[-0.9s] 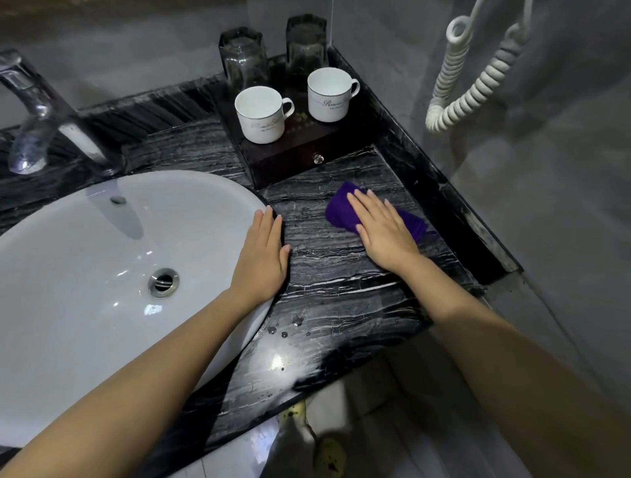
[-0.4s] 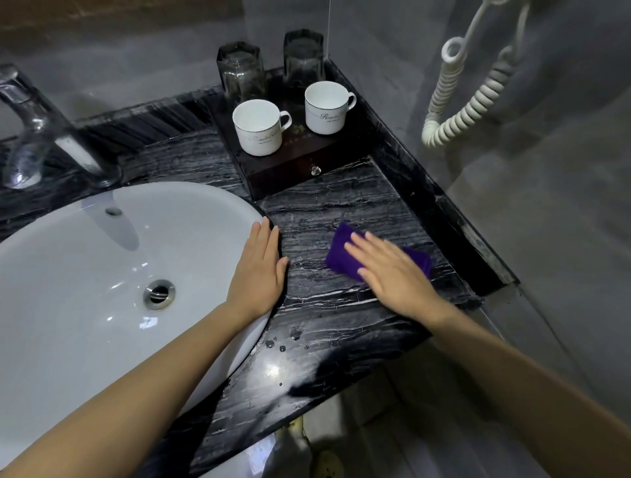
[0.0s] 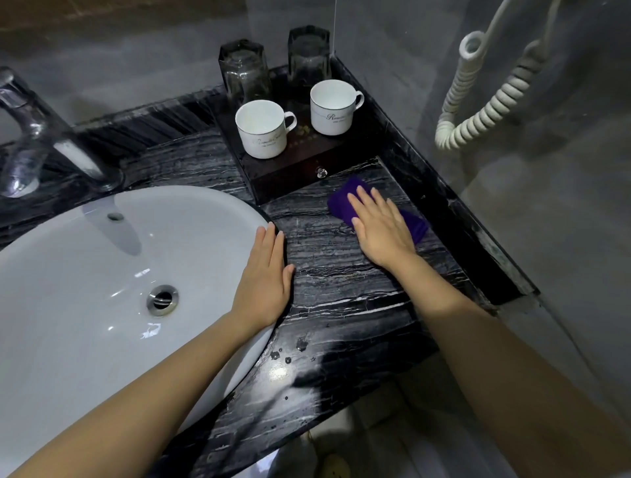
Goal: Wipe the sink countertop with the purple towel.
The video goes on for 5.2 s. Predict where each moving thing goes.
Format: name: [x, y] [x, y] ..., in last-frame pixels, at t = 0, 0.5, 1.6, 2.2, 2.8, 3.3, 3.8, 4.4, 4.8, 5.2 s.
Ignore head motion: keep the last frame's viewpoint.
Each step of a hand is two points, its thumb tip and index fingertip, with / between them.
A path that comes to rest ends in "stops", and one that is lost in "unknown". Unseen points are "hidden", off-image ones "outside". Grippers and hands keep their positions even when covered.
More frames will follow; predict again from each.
purple towel: [376, 211] [329, 242] [322, 345] [368, 258] [364, 317] [389, 304] [279, 422] outside outside outside
left hand: [290, 260]/[277, 229] [295, 283]/[271, 258] [272, 381]/[241, 338] [277, 387]/[244, 335] [266, 405]/[239, 340] [184, 460]/[167, 391] outside/[127, 414] outside/[79, 440] outside outside
right hand: [357, 216]/[353, 192] [312, 256]/[297, 231] [311, 368]/[293, 340] [348, 268]/[340, 241] [345, 329]/[333, 300] [362, 305]/[363, 272] [241, 439]/[257, 387] outside/[152, 473] outside outside

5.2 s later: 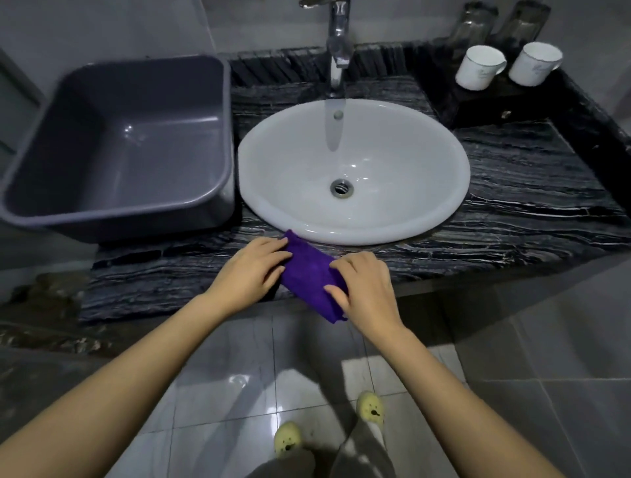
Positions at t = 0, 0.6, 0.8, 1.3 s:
purple towel: [314, 276] [287, 264] [241, 256] [190, 278]
left hand: [284, 269]/[287, 259] [261, 278]/[257, 265] [215, 267]/[210, 258] [183, 298]/[168, 282]
right hand: [330, 289]/[336, 272] [326, 271]/[319, 264] [267, 238]/[263, 236] [211, 272]/[213, 253]

